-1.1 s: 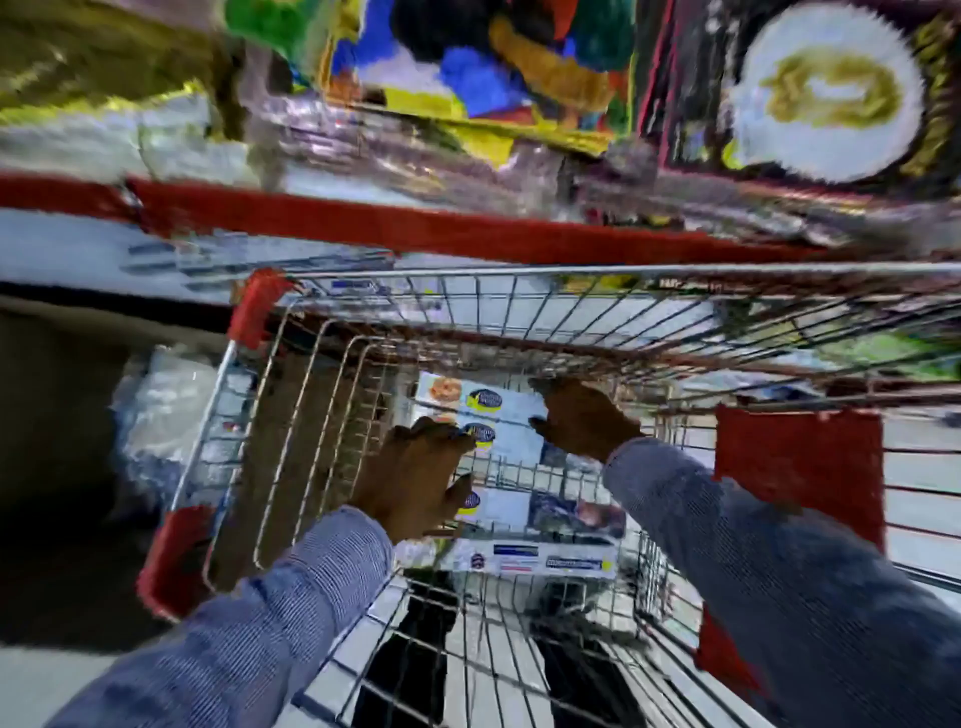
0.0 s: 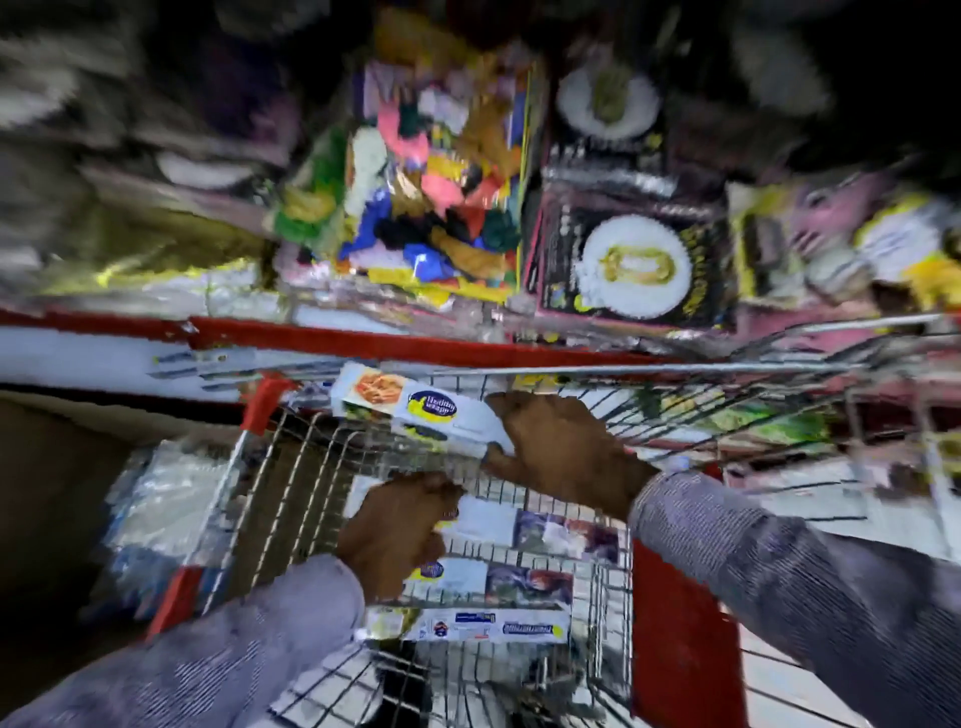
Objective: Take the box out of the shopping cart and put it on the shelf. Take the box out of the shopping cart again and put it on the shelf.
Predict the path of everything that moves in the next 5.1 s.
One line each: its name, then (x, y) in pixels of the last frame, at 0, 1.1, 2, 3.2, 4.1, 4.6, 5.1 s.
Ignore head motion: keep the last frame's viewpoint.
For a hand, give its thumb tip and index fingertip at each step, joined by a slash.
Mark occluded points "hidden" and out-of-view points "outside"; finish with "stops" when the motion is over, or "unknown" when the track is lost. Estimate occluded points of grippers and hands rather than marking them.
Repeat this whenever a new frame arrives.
light blue Healthy Wrap box: (480, 428) outside outside outside stops
light blue Healthy Wrap box: (483, 521) outside outside outside stops
light blue Healthy Wrap box: (475, 579) hidden hidden hidden (456, 574) (485, 531) (471, 463)
white Freshwrapp foil box: (467, 624) (467, 624) (467, 624) (467, 624) (467, 624) (456, 620) (469, 587)
right hand: (480, 443)/(488, 397) outside outside outside (488, 586)/(489, 551) (492, 553)/(496, 513) (487, 483)/(485, 439)

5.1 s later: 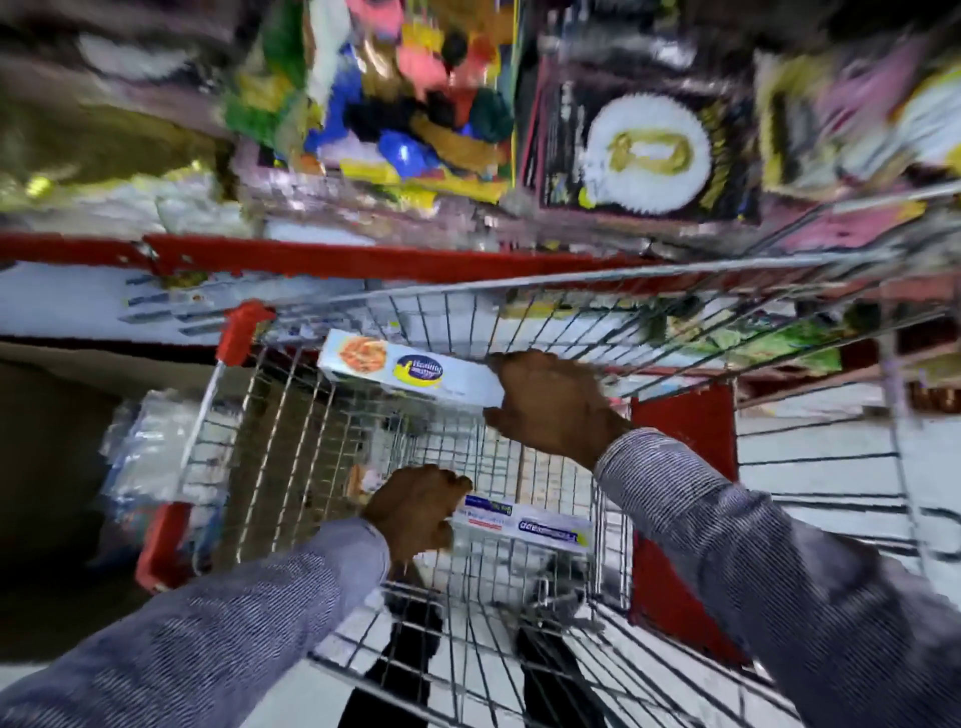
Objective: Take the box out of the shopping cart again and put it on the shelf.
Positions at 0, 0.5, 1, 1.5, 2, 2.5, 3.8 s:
white Freshwrapp foil box: (471, 512) outside hidden hidden hidden hidden hidden
left hand: (452, 524)/(462, 485) (415, 97)/outside unknown

